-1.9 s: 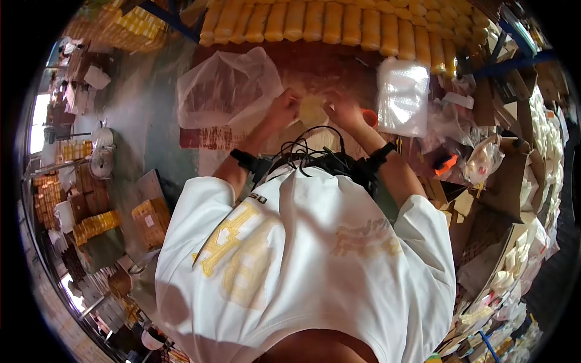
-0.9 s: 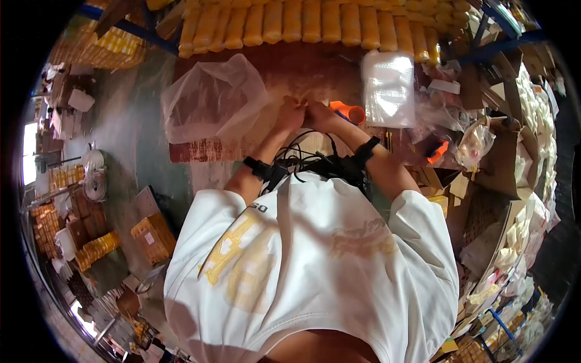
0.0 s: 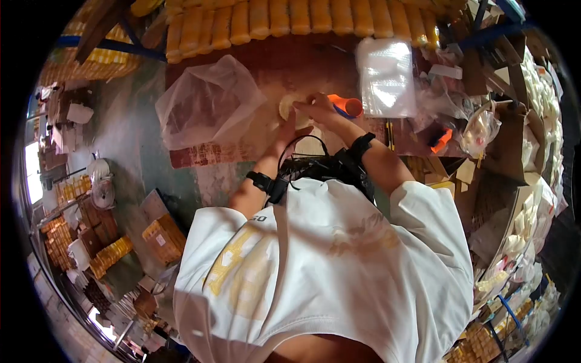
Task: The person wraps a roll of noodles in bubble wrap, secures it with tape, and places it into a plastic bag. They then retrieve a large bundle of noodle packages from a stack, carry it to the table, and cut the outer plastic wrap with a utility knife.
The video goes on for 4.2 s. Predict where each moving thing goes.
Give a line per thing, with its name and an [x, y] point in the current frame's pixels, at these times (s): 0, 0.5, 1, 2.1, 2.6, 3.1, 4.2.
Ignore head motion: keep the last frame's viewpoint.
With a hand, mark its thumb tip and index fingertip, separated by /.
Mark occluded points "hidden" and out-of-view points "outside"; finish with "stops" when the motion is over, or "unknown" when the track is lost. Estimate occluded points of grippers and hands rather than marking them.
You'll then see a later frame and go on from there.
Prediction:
wrapped noodle roll: [291, 108] [296, 110] [295, 111] [289, 117] [293, 115] [293, 113] [269, 113]
orange and blue tape dispenser: [345, 106] [342, 104] [345, 117] [306, 113] [312, 114] [307, 113] [303, 120]
left hand: [293, 108]/[297, 110] [298, 111]/[289, 104] [301, 111]/[289, 105] [302, 132]/[287, 107] [291, 117]/[287, 106] [293, 113]/[288, 104] [267, 109]/[263, 100]
right hand: [296, 104]/[307, 108] [339, 107]/[346, 102] [346, 110]/[346, 117] [301, 119]/[317, 112] [307, 121]/[322, 117] [300, 114]/[318, 116] [296, 121]/[314, 129]

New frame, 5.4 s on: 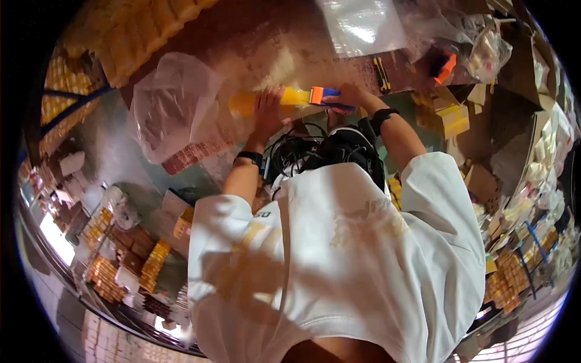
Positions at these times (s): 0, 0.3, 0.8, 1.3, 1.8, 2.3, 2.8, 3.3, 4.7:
wrapped noodle roll: [265, 101] [267, 98] [256, 91] [237, 112] [217, 116] [213, 111] [221, 124] [239, 109] [261, 99]
orange and blue tape dispenser: [330, 99] [331, 97] [290, 86] [279, 100] [250, 109] [247, 100] [235, 110] [267, 97] [293, 87]
left hand: [290, 118]/[284, 87] [300, 110]/[299, 84] [277, 105]/[262, 75] [248, 121]/[230, 93] [227, 112]/[206, 102] [209, 110]/[197, 103] [209, 124]/[209, 118] [229, 113]/[219, 107] [282, 113]/[254, 85]
right hand: [324, 104]/[337, 106] [322, 97]/[334, 104] [278, 92]/[307, 86] [272, 106]/[292, 107] [242, 119]/[263, 110] [240, 108]/[255, 100] [226, 123]/[241, 102] [259, 107]/[282, 91] [285, 93]/[309, 86]

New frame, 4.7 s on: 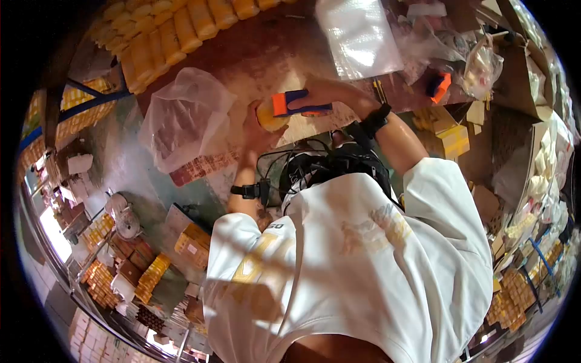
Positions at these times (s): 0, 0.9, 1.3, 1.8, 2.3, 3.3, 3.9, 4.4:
wrapped noodle roll: [270, 114] [252, 156] [268, 144] [217, 165] [222, 168] [86, 116] [82, 118] [62, 208]
orange and blue tape dispenser: [299, 104] [298, 108] [290, 107] [313, 89] [307, 83] hidden hidden [313, 85]
left hand: [287, 128]/[263, 101] [271, 112]/[241, 100] [273, 107]/[246, 97] [259, 126]/[232, 110] [252, 139]/[219, 132] [187, 185]/[186, 181] [135, 172]/[135, 163] [114, 315]/[110, 314]
right hand: [290, 109]/[312, 105] [290, 116]/[313, 104] [277, 109]/[296, 111] [300, 98]/[307, 96] [306, 95]/[307, 78] [142, 63]/[149, 60] [145, 63]/[158, 52] [261, 125]/[263, 120]

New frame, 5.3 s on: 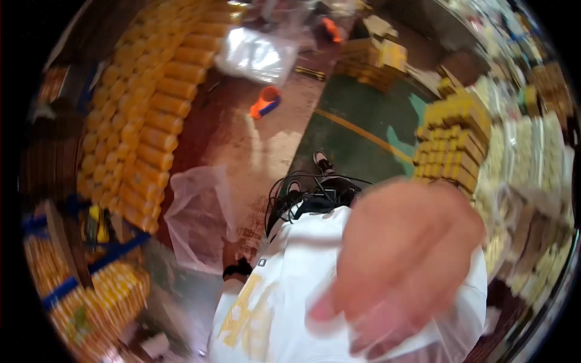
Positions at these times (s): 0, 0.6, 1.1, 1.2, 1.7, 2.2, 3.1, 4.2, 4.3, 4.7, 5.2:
empty clear plastic bag: [200, 217] [198, 199] [406, 228] [427, 262] [431, 307] [382, 342] outside [419, 358] [422, 356] [437, 354] [465, 342]
left hand: [249, 236]/[238, 234] [214, 208]/[204, 198] [385, 302]/[388, 296] [408, 324]/[412, 323] [424, 337]/[431, 339] [389, 331]/[396, 332] outside [419, 362]/[422, 357] [422, 360]/[426, 355] [436, 359]/[439, 354] [466, 346]/[469, 339]
right hand: [410, 313]/[340, 285] [393, 335]/[388, 327] [421, 304]/[444, 296] [424, 307]/[449, 303] [415, 317]/[420, 317] [373, 359]/[373, 355] outside outside outside outside outside

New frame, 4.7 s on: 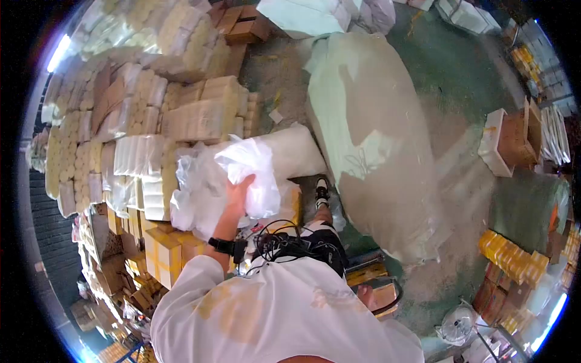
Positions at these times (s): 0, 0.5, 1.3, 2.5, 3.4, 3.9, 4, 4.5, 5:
empty clear plastic bag: [250, 172] [161, 161] [184, 162] [177, 91] [200, 161] [208, 148] [218, 150] [227, 147] [231, 153]
large sack stuffed with plastic: [281, 154] [281, 154] [281, 154] [281, 154] [281, 154] [223, 162] [227, 163] [237, 153] [243, 159]
left hand: [254, 176]/[247, 169] [155, 165]/[152, 164] [192, 173]/[180, 177] [170, 112]/[178, 110] [225, 148]/[224, 147] [242, 129]/[239, 136] [245, 128]/[242, 135] [236, 126]/[238, 128] [219, 154]/[217, 153]
right hand: [363, 279]/[365, 280] [385, 150]/[396, 135] [347, 141]/[356, 135] [189, 92]/[187, 93] [199, 171]/[212, 167] [199, 153]/[208, 146] [214, 155]/[223, 149] [246, 145]/[252, 139] [245, 147]/[250, 144]

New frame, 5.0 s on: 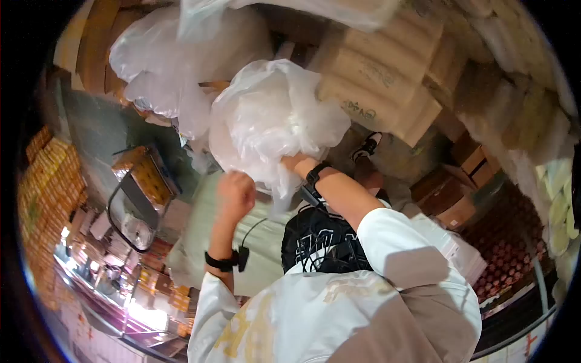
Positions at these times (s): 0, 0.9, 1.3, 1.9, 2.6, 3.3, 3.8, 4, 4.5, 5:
empty clear plastic bag: [272, 145] [278, 146] [275, 149] [267, 161] [247, 135] [249, 113] stops
large sack stuffed with plastic: [275, 123] [260, 154] [268, 143] [265, 147] [254, 129] [256, 116] stops
left hand: [248, 191]/[253, 186] [277, 172]/[273, 145] [274, 171]/[268, 154] [253, 170]/[251, 153] [216, 173]/[203, 149] [236, 178]/[224, 165] [326, 203]/[319, 193] [296, 214]/[291, 209] [332, 142]/[331, 152] [327, 103]/[337, 96]
right hand: [276, 167]/[286, 158] [304, 138]/[309, 128] [300, 145]/[300, 145] [281, 156]/[283, 161] [282, 77]/[283, 80] [455, 217]/[449, 209] [465, 224]/[453, 215] [466, 211]/[459, 205] [470, 211]/[461, 205] [449, 136]/[447, 132]

